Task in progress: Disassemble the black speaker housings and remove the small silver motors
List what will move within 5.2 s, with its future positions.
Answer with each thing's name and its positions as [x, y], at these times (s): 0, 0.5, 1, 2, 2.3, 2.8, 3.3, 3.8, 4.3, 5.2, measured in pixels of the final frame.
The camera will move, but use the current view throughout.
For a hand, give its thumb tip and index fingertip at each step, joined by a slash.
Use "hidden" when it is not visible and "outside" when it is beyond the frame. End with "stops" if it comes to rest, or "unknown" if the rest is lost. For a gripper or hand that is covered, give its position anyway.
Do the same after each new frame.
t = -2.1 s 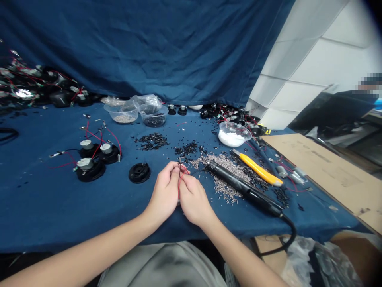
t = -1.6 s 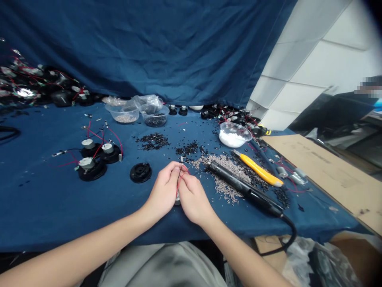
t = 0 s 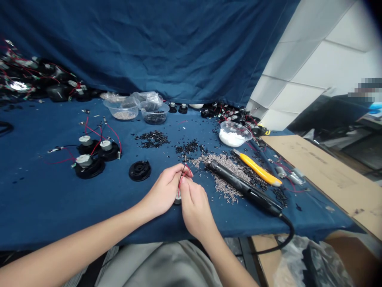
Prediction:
left hand: [187, 170]/[193, 178] [183, 168]/[190, 172] [181, 168]/[189, 171] [178, 170]/[187, 177] [179, 166]/[186, 166] [179, 158]/[186, 159] [183, 159]/[190, 160] [183, 159]/[187, 160] [178, 168]/[184, 168] [184, 171]/[190, 176]
right hand: [184, 179]/[176, 193] [182, 170]/[179, 188] [181, 169]/[180, 188] [179, 168]/[179, 185] [181, 168]/[178, 185] [183, 168]/[175, 181] [185, 167]/[177, 180] [184, 179]/[172, 182] [180, 175]/[171, 182] [181, 181]/[173, 191]

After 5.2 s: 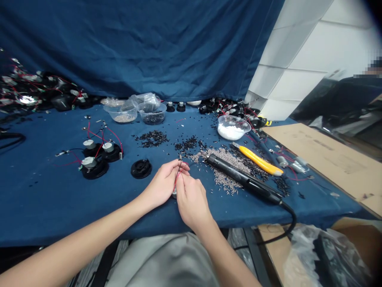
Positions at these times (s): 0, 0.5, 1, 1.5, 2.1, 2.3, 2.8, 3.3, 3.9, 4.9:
small silver motor with red and black wires: [175, 192] [176, 192] [176, 193] [177, 193] [181, 183] [186, 180] [261, 212] [227, 188] [197, 167] [187, 178]
round black speaker housing: [141, 168] [141, 168] [141, 168] [141, 168] [141, 168] [141, 168] [141, 168] [157, 170] hidden [162, 173]
left hand: [181, 166]/[188, 170] [184, 168]/[189, 174] [181, 170]/[188, 173] [179, 172]/[188, 177] [180, 165]/[186, 163] [180, 165]/[184, 166] [154, 173]/[151, 157] [168, 179]/[172, 159] [187, 176]/[194, 179] [189, 167]/[190, 172]
right hand: [179, 176]/[173, 186] [180, 178]/[171, 182] [179, 177]/[170, 176] [180, 177]/[173, 183] [176, 186]/[175, 188] [180, 177]/[176, 182] [214, 175]/[201, 175] unknown

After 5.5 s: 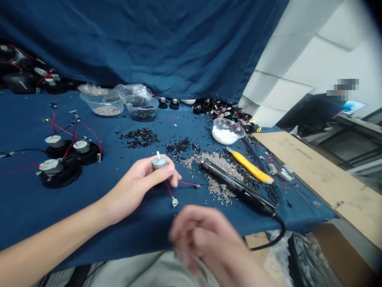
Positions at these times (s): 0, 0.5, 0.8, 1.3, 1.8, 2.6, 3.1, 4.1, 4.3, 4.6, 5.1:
small silver motor with red and black wires: [159, 164] [161, 174] [161, 175] [161, 179] [162, 182] [160, 182] [159, 185] [159, 187] [160, 187] [158, 190] [135, 134]
yellow utility knife: [251, 167] [248, 160] [244, 160] [210, 202] [204, 202] [221, 188] [204, 205] [211, 204] [209, 207] [228, 181] [261, 167]
left hand: [178, 167]/[173, 181] [182, 175]/[159, 188] [181, 175]/[152, 189] [173, 177]/[152, 190] [175, 180]/[154, 193] [174, 179]/[151, 194] [177, 181]/[153, 195] [174, 182]/[152, 196] [174, 181]/[151, 194] [174, 183]/[149, 198] [164, 126]/[179, 142]
right hand: [199, 209]/[181, 218] [246, 163]/[251, 165] [241, 165]/[243, 160] [202, 214]/[204, 208] [197, 212]/[199, 211] [210, 194]/[209, 194] [198, 219]/[198, 208] [205, 215]/[206, 205] [199, 221]/[202, 209] [222, 187]/[225, 189] [251, 157]/[251, 152]

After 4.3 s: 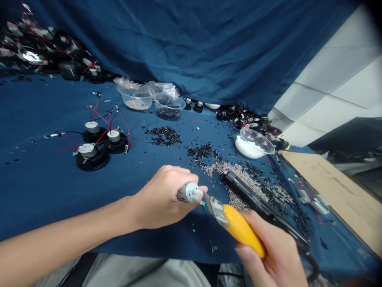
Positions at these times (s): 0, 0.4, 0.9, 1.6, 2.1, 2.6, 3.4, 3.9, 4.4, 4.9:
small silver motor with red and black wires: [189, 192] [188, 195] [179, 133] [207, 164] [201, 186] [197, 182] [183, 171] [178, 167] [176, 169] [178, 172]
yellow utility knife: [242, 227] [261, 200] [296, 191] [307, 199] stops
left hand: [204, 189]/[179, 198] [204, 191]/[179, 202] [216, 130]/[218, 148] [228, 173]/[227, 141] [197, 197]/[201, 184] [199, 195]/[192, 184] [186, 176]/[187, 170] [184, 176]/[183, 169] [181, 176]/[181, 166] [182, 178]/[184, 170]
right hand: [235, 244]/[233, 227] [257, 207]/[256, 208] [286, 177]/[286, 171] [228, 167]/[217, 166] [199, 159]/[198, 165] [206, 141]/[202, 155] [191, 157]/[185, 148] [191, 160]/[183, 155] [199, 169]/[187, 165] [197, 173]/[186, 170]

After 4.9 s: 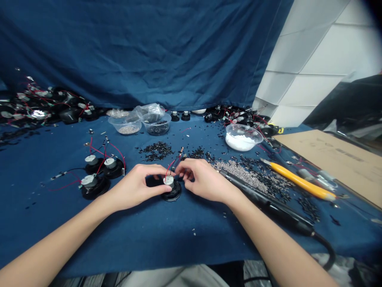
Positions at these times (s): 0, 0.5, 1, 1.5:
right hand: [188, 179]/[176, 179] [175, 183]/[175, 184] [167, 184]/[171, 182] [167, 186]/[171, 181]

